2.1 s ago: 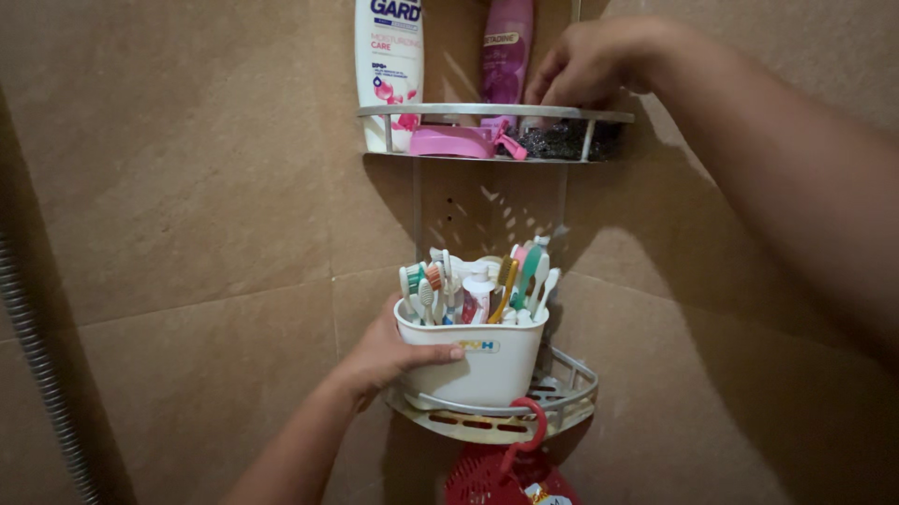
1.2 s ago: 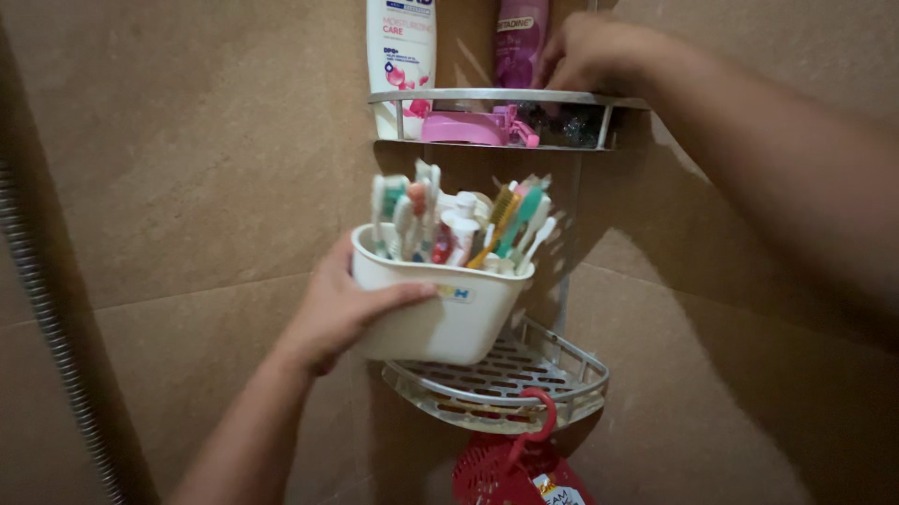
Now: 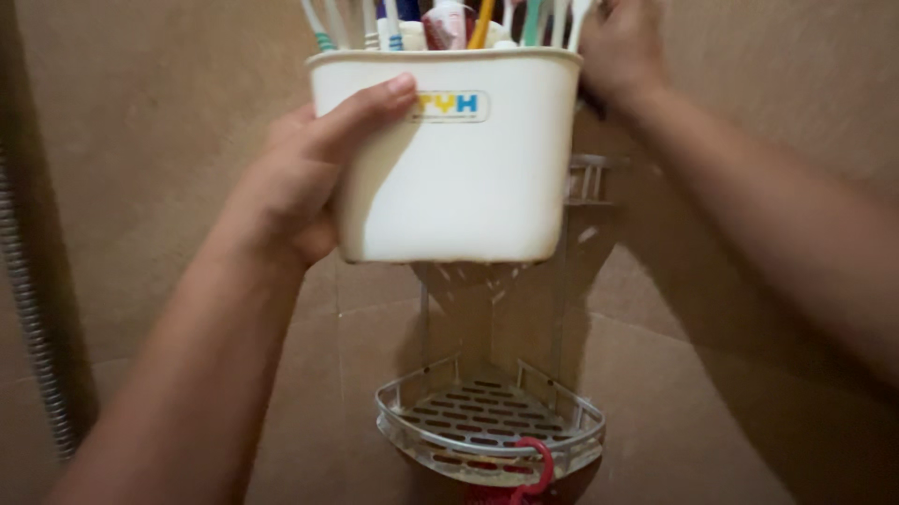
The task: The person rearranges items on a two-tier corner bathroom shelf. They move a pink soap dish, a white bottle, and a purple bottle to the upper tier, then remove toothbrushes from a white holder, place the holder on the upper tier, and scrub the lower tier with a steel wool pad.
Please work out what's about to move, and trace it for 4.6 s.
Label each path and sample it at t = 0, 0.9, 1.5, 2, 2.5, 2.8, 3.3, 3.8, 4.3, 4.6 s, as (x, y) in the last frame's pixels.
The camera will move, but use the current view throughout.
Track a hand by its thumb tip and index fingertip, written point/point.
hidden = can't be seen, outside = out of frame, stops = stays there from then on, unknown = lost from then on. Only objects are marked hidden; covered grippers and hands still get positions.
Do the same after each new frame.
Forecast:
white toothbrush holder with toothbrushes: (449, 157) (535, 50) (517, 69) (514, 97) (527, 109) (526, 109) (521, 164) stops
steel wool pad: (591, 95) (711, 35) (664, 38) (651, 77) (688, 108) (704, 123) (530, 383) (480, 416) (471, 421) (481, 424)
left hand: (403, 93)/(406, 105) outside/(511, 23) outside/(493, 44) (502, 31)/(443, 88) (517, 43)/(481, 91) (476, 46)/(427, 15) (426, 400)/(434, 384) (418, 429)/(394, 425) (413, 422)/(419, 426) (413, 426)/(417, 430)
right hand: (545, 20)/(557, 25) outside outside (583, 30)/(605, 37) (616, 66)/(634, 74) (630, 74)/(653, 67) (509, 386)/(495, 365) (481, 436)/(470, 414) (478, 432)/(463, 421) (489, 438)/(471, 428)

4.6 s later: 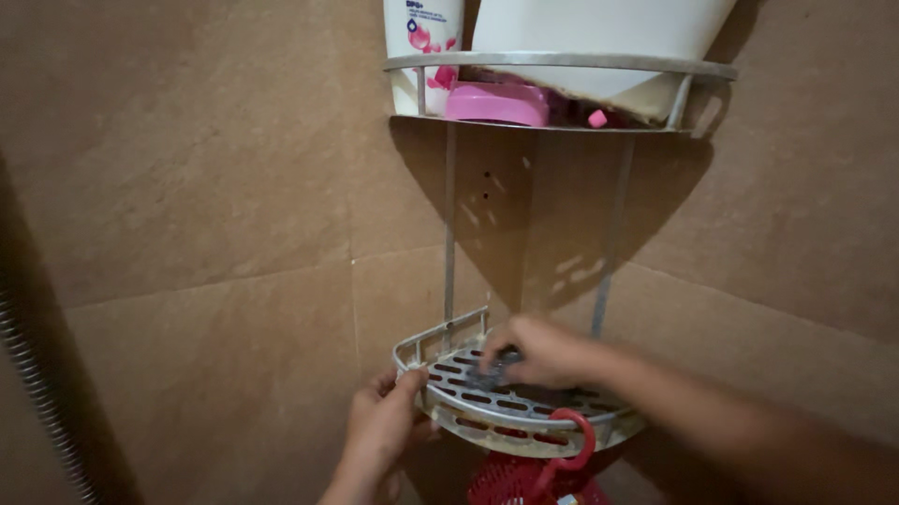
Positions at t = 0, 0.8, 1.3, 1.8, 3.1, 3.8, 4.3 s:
steel wool pad: (494, 369) (484, 379) (504, 378) (486, 384) (462, 398) (489, 381) (517, 384)
right hand: (504, 385)/(483, 374) (488, 394)/(455, 387) (507, 394)/(474, 392) (486, 409)/(456, 409) (465, 427)/(447, 417) (499, 407)/(475, 399) (521, 409)/(496, 401)

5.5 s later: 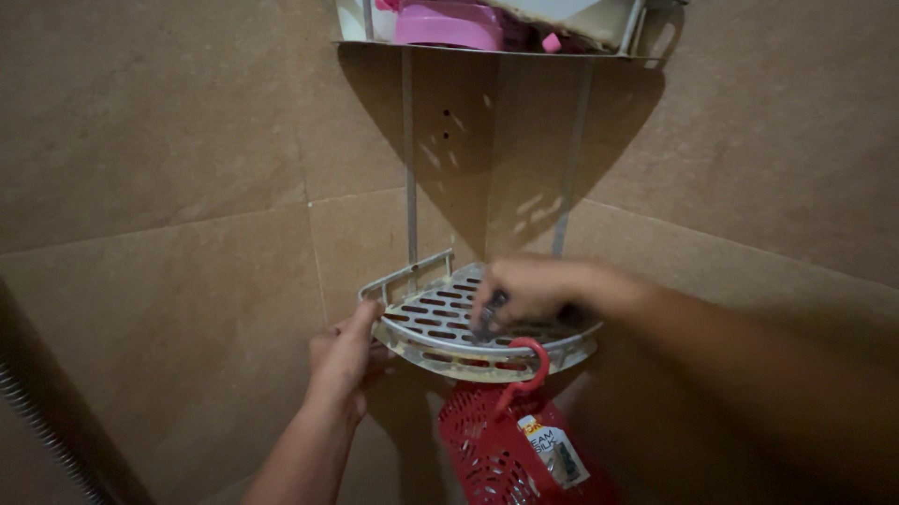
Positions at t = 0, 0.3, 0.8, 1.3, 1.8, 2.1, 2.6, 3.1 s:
steel wool pad: (492, 311) (431, 316) (452, 301) (512, 265) (466, 271) (461, 268) (452, 270) (443, 275)
right hand: (495, 330)/(471, 327) (434, 330)/(415, 316) (462, 317)/(440, 307) (510, 287)/(495, 278) (477, 273)/(485, 267) (466, 276)/(461, 272) (452, 277)/(445, 274) (447, 282)/(437, 277)

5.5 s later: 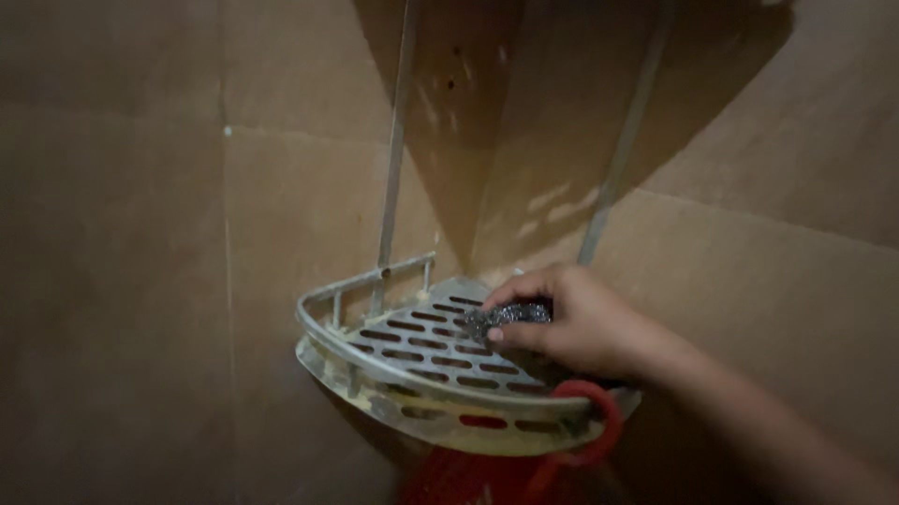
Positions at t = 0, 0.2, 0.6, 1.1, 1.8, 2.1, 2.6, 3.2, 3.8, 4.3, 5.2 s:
steel wool pad: (511, 318) (498, 339) (375, 364) (327, 355) (385, 319) (430, 346) (331, 376) (323, 379) (321, 398) (304, 383) (328, 388)
right hand: (496, 341)/(487, 320) (482, 367)/(469, 343) (394, 369)/(353, 354) (358, 365)/(316, 343) (395, 342)/(371, 326) (457, 353)/(406, 357) (335, 450)/(294, 422) (296, 476)/(284, 425) (305, 483)/(294, 428) (291, 457)/(291, 403) (317, 472)/(302, 423)

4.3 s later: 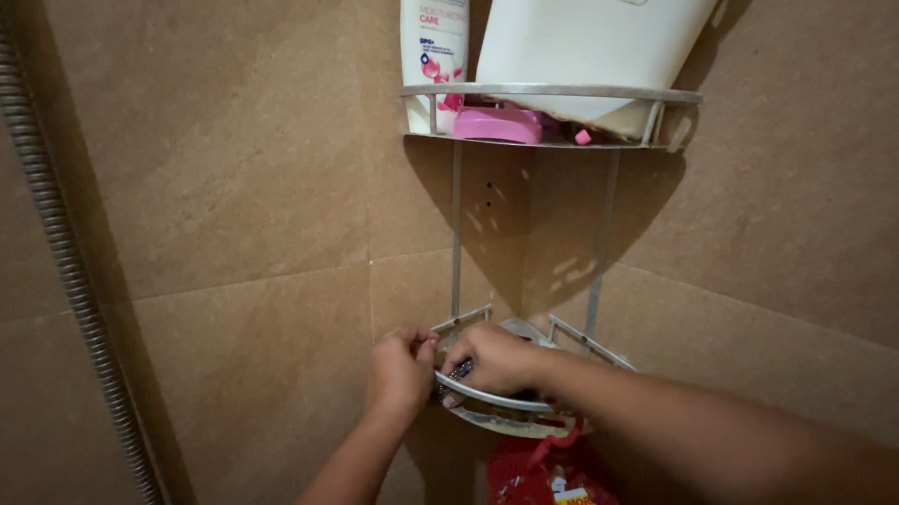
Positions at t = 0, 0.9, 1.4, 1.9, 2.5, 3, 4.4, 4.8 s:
steel wool pad: (458, 373) (469, 376) (462, 376) (480, 390) (468, 385) (479, 386) (494, 396) (484, 392)
left hand: (428, 342)/(429, 338) (437, 349)/(436, 349) (416, 366)/(430, 350) (414, 367)/(431, 349) (417, 366)/(428, 350) (412, 365)/(428, 347) (456, 360)/(464, 351) (457, 361)/(462, 354)
right hand: (455, 406)/(452, 384) (467, 414)/(457, 393) (458, 412)/(445, 391) (483, 425)/(463, 409) (471, 422)/(458, 408) (490, 417)/(472, 406) (513, 430)/(492, 419) (499, 427)/(481, 412)

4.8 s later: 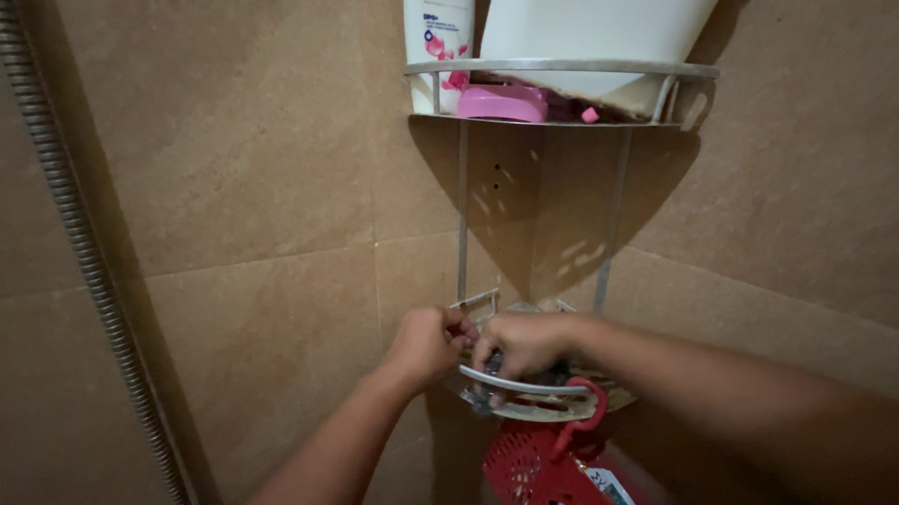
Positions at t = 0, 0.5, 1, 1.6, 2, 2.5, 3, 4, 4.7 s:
steel wool pad: (490, 373) (509, 376) (517, 382) (483, 379) (539, 378) (523, 382) (488, 379) (520, 382) (533, 382)
right hand: (505, 408)/(487, 393) (519, 417)/(498, 405) (523, 423)/(504, 409) (499, 413)/(482, 396) (555, 406)/(536, 395) (530, 420)/(512, 404) (506, 415)/(488, 396) (533, 423)/(510, 408) (541, 424)/(519, 411)

